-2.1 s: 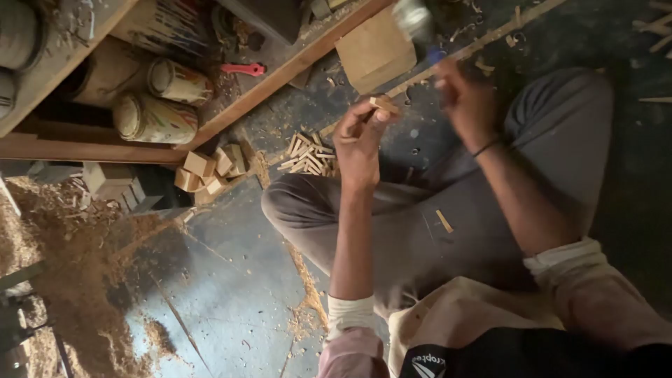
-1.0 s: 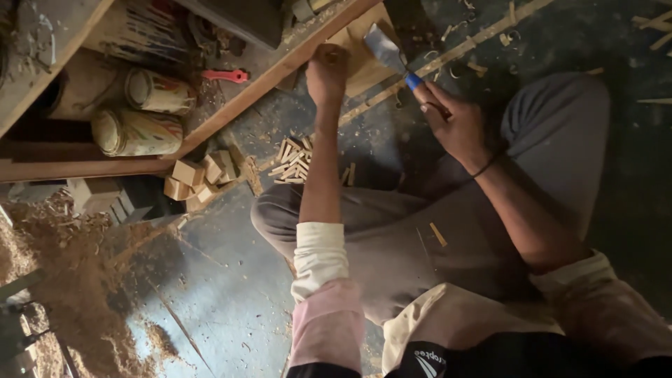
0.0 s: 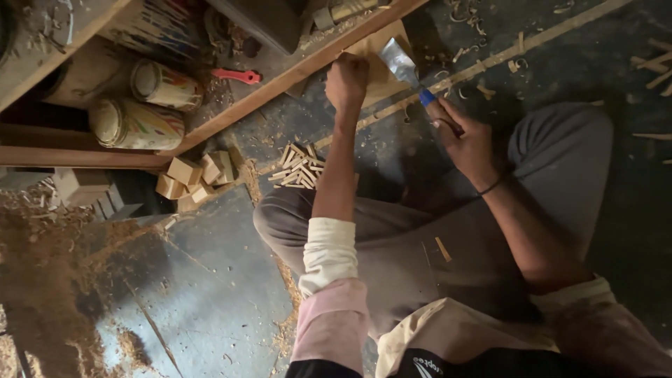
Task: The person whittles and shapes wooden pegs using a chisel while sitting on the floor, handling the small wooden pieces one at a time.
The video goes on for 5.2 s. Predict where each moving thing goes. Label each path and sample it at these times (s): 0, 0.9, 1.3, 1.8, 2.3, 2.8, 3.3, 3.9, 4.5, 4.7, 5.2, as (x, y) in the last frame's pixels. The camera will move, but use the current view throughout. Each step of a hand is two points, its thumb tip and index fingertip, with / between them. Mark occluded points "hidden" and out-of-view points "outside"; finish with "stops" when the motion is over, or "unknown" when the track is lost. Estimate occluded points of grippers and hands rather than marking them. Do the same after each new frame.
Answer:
chisel with blue collar: (426, 97) (436, 99) (419, 101) (425, 104) (431, 105) (412, 112) (412, 113) (413, 108) (413, 105) (416, 107) (414, 114)
small wooden peg: (355, 61) (458, 119) (522, 88) (629, 85) hidden hidden hidden hidden hidden hidden hidden
small wooden peg: hidden hidden hidden hidden hidden hidden hidden (354, 75) (364, 57) (371, 55) (366, 45)
left hand: (365, 61)/(359, 62) (456, 129)/(463, 120) (502, 101)/(518, 96) (625, 81)/(632, 70) (348, 154)/(344, 149) (349, 171)/(348, 162) (348, 181)/(342, 176) (355, 76)/(349, 68) (370, 67)/(365, 67) (369, 66)/(364, 64) (359, 73)/(372, 55)
right hand: (438, 122)/(444, 99) (447, 130)/(447, 106) (426, 137)/(426, 118) (433, 137)/(436, 126) (439, 128)/(443, 105) (422, 134)/(428, 114) (421, 133)/(427, 114) (423, 131)/(427, 108) (420, 134)/(425, 114) (423, 132)/(425, 119) (425, 143)/(421, 142)

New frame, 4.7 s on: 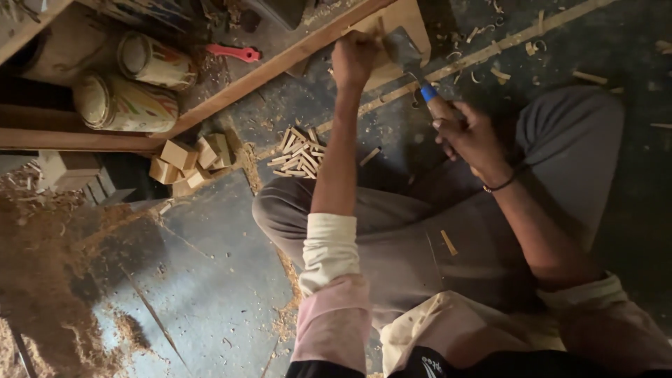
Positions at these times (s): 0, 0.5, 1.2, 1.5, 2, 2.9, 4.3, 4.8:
chisel with blue collar: (428, 93) (426, 102) (433, 101) (435, 98) (427, 99) (431, 101) (424, 116) (422, 122)
left hand: (376, 41)/(370, 38) (364, 50)/(380, 29) (377, 27)/(376, 24) (375, 23)/(363, 30) (381, 17)/(366, 31) (379, 27)/(365, 20) (451, 74)/(452, 71) (450, 72)/(456, 73)
right hand: (436, 123)/(438, 106) (437, 135)/(432, 132) (446, 129)/(443, 129) (445, 128)/(444, 124) (435, 130)/(437, 102) (446, 126)/(440, 105) (422, 122)/(423, 99) (422, 128)/(425, 108)

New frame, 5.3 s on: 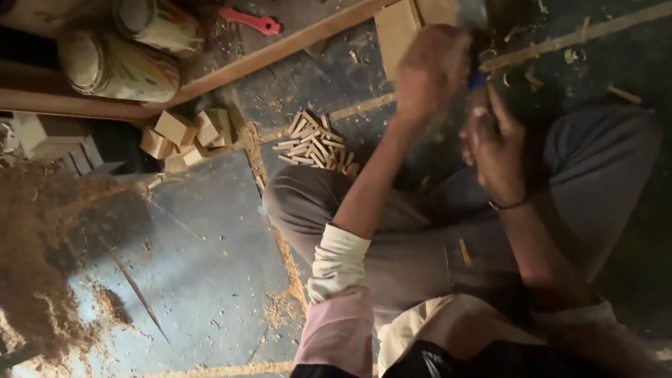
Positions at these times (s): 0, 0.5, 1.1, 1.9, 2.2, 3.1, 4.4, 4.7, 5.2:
chisel with blue collar: (476, 81) (484, 106) (450, 113) (444, 127) (439, 111) (479, 104) (450, 111) (444, 129) (442, 135)
small wooden peg: hidden (413, 15) (414, 12) (412, 27) (409, 23) (403, 13) (409, 16) (401, 34) (401, 34)
left hand: (463, 47)/(464, 37) (407, 28)/(400, 34) (403, 16)/(388, 12) (494, 92)/(491, 97) (476, 74)/(485, 75) (411, 31)/(399, 32) (401, 11)/(390, 8) (489, 97)/(485, 87) (481, 86)/(475, 93)
right hand: (479, 111)/(484, 84) (485, 136)/(491, 108) (457, 141)/(457, 114) (446, 135)/(436, 133) (440, 119)/(441, 103) (484, 131)/(486, 107) (460, 136)/(457, 113) (449, 144)/(438, 144) (449, 138)/(438, 135)

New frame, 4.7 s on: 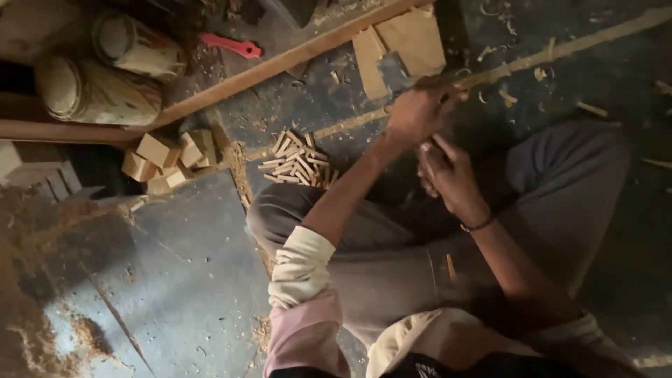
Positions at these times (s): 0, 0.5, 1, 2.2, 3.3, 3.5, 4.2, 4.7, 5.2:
chisel with blue collar: (420, 131) (419, 138) (410, 110) (445, 118) (446, 122) (445, 122) (449, 128) (439, 125) (434, 111)
small wooden peg: (377, 41) (377, 41) hidden (404, 29) (455, 85) (435, 76) (488, 105) (520, 117) (545, 135)
left hand: (461, 100)/(458, 92) (453, 90)/(448, 97) (439, 80)/(441, 80) (393, 52)/(396, 32) (438, 94)/(445, 80) (423, 79)/(427, 57) (463, 105)/(472, 89) (488, 120)/(499, 111) (518, 129)/(528, 105)
right hand: (424, 145)/(415, 146) (425, 139)/(416, 138) (412, 121)/(415, 104) (449, 147)/(451, 124) (447, 149)/(454, 124) (446, 151)/(448, 127) (449, 150)/(453, 130) (439, 144)/(443, 122) (437, 150)/(435, 135)

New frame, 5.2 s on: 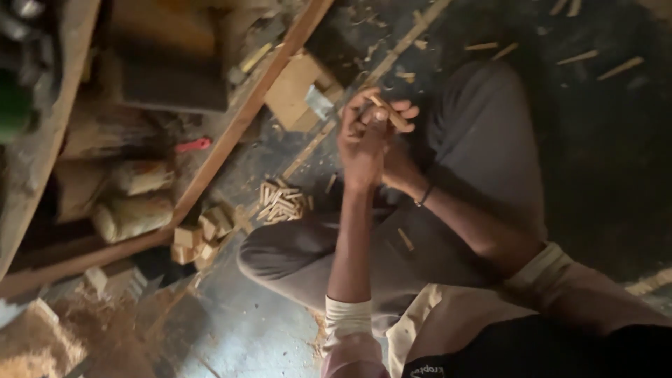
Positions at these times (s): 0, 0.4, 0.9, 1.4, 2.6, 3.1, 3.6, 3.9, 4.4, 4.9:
chisel with blue collar: (340, 122) (344, 132) stops
small wooden peg: (390, 112) (458, 83) (530, 47) hidden (542, 91) stops
small wooden peg: (331, 184) (331, 184) (331, 184) (331, 184) (272, 96) (273, 70) (278, 76) (273, 65) (279, 61) (283, 60)
left hand: (380, 113)/(378, 91) (445, 78)/(442, 68) (517, 34)/(523, 19) (406, 99)/(418, 70) (283, 93)/(279, 92) (284, 77)/(280, 78) (286, 78)/(284, 77) (285, 75)/(282, 75) (283, 67)/(280, 69) (284, 65)/(275, 68)
right hand: (359, 152)/(355, 139) (368, 158)/(365, 146) (365, 160)/(361, 149) (358, 157)/(352, 147) (354, 151)/(350, 130) (356, 149)/(353, 127) stops

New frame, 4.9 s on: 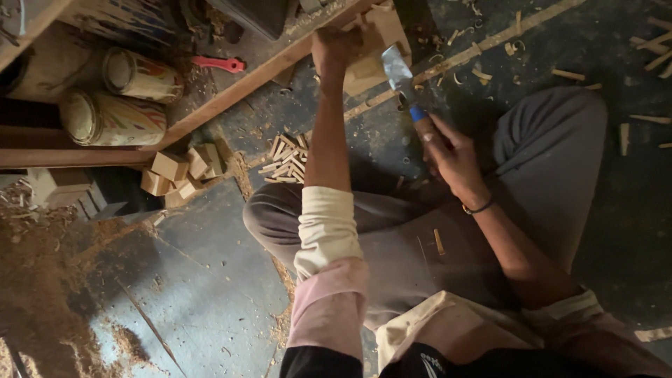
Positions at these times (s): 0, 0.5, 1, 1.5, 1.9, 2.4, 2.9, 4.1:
chisel with blue collar: (417, 112) (398, 108) (398, 105) (399, 90) (441, 89) (432, 100) (435, 101) (391, 98)
small wooden peg: (362, 23) (367, 28) hidden hidden hidden (358, 38) hidden hidden
left hand: (358, 30)/(345, 29) (363, 34)/(343, 31) (380, 64)/(338, 66) (361, 62)/(343, 70) (377, 53)/(359, 43) (366, 41)/(360, 51) (370, 44)/(358, 53) (370, 56)/(342, 63)
right hand: (425, 136)/(426, 113) (404, 132)/(405, 105) (402, 124)/(401, 101) (403, 107)/(403, 85) (443, 116)/(452, 89) (439, 124)/(440, 99) (436, 126)/(445, 102) (396, 113)/(397, 96)

